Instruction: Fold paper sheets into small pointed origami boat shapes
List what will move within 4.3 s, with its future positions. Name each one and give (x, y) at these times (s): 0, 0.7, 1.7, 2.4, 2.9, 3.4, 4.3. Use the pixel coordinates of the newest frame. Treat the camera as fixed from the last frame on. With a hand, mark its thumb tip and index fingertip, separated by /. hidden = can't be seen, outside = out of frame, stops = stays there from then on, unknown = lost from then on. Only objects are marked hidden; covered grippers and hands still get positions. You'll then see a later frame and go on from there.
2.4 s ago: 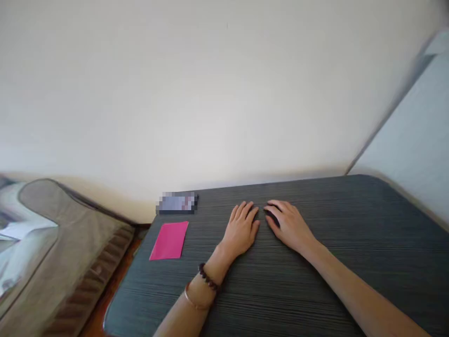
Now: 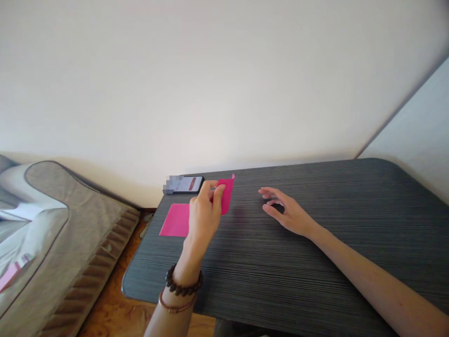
pink paper sheet: (223, 195) (275, 208) (271, 201) stops
left hand: (222, 187)/(219, 188) (265, 201)/(263, 199) (260, 197)/(260, 195) (262, 199)/(263, 197) stops
right hand: (264, 208)/(260, 192) (282, 203)/(283, 200) (289, 207)/(273, 196) (280, 203)/(276, 199) stops

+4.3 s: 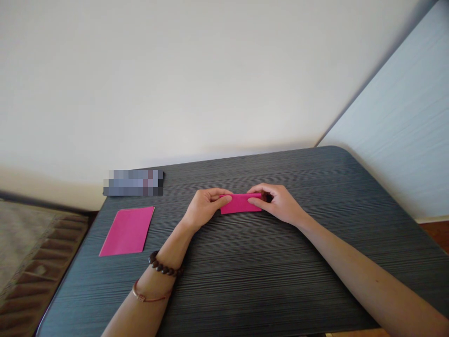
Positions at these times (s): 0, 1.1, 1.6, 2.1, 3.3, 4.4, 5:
pink paper sheet: (241, 204) (246, 213) (247, 215) (247, 215) (244, 215) (248, 215) (249, 217)
left hand: (232, 198)/(234, 196) (241, 205)/(241, 206) (241, 206)/(241, 208) (239, 205)/(239, 208) (239, 204)/(238, 206) (238, 209)/(239, 209) (233, 210)/(239, 212)
right hand: (251, 201)/(247, 196) (246, 206)/(245, 208) (245, 207)/(246, 210) (247, 207)/(247, 210) (249, 208)/(246, 211) (254, 207)/(252, 212) (253, 210)/(252, 214)

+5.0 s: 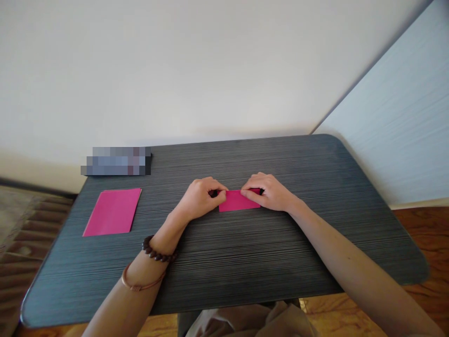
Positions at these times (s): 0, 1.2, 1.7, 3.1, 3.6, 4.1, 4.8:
pink paper sheet: (239, 200) (233, 193) (235, 192) (233, 196) stops
left hand: (223, 193)/(229, 195) (223, 187)/(223, 191) (230, 193)/(235, 187) (226, 195)/(239, 185) stops
right hand: (244, 193)/(243, 197) (241, 187)/(243, 182) (243, 190)/(246, 179) (253, 200)/(239, 191) (252, 201)/(238, 195) stops

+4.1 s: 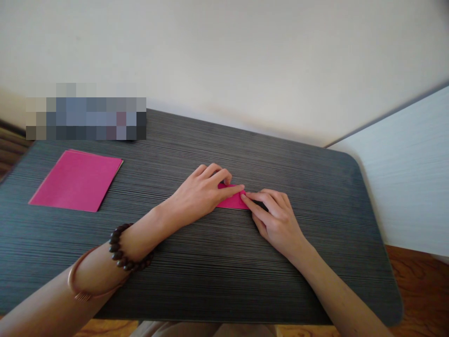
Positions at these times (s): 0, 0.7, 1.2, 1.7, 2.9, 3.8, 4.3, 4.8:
pink paper sheet: (234, 198) (233, 199) (232, 198) (233, 199) (240, 200) (237, 199) (234, 207) (240, 188)
left hand: (224, 193)/(243, 188) (227, 195)/(243, 189) (227, 195)/(242, 188) (228, 193)/(243, 188) (242, 198)/(241, 189) (244, 201)/(241, 188) (232, 193)/(234, 190) (230, 196)/(238, 183)
right hand: (254, 210)/(242, 198) (253, 209)/(241, 199) (252, 210)/(241, 200) (257, 216)/(243, 201) (267, 217)/(253, 206) (258, 211)/(248, 197) (254, 199)/(249, 187) (245, 217)/(243, 199)

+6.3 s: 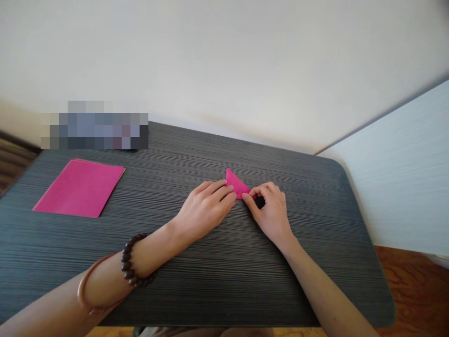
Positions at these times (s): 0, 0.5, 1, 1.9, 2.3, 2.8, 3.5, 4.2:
right hand: (245, 195)/(249, 199) (245, 193)/(251, 197) (249, 191)/(252, 196) (252, 191)/(253, 193) (251, 191)/(253, 194) (251, 191)/(253, 194) (254, 191)/(258, 193) (255, 195)/(259, 191)

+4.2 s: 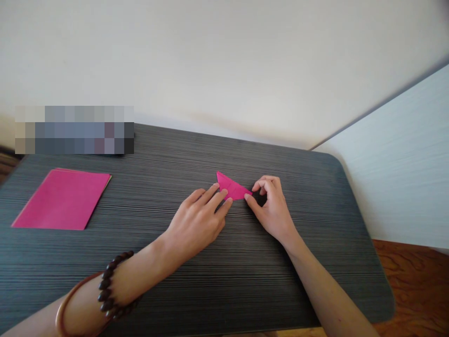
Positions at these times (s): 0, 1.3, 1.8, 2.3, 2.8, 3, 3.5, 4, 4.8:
pink paper sheet: (232, 188) (232, 188) (233, 188) (232, 196) (232, 198) (232, 200) (231, 203) (230, 208) (229, 208)
left hand: (224, 213)/(232, 203) (223, 214)/(234, 203) (223, 214)/(233, 204) (225, 203)/(225, 184) (224, 203)/(225, 192) (223, 200)/(228, 186) (221, 198)/(230, 192) (222, 204)/(222, 200) (215, 205)/(224, 202)
right hand: (250, 196)/(254, 192) (241, 198)/(249, 188) (246, 197)/(250, 187) (242, 197)/(239, 187) (239, 202)/(237, 191) (242, 201)/(238, 195) (241, 200)/(238, 196) (241, 203)/(235, 196) (243, 206)/(232, 202)

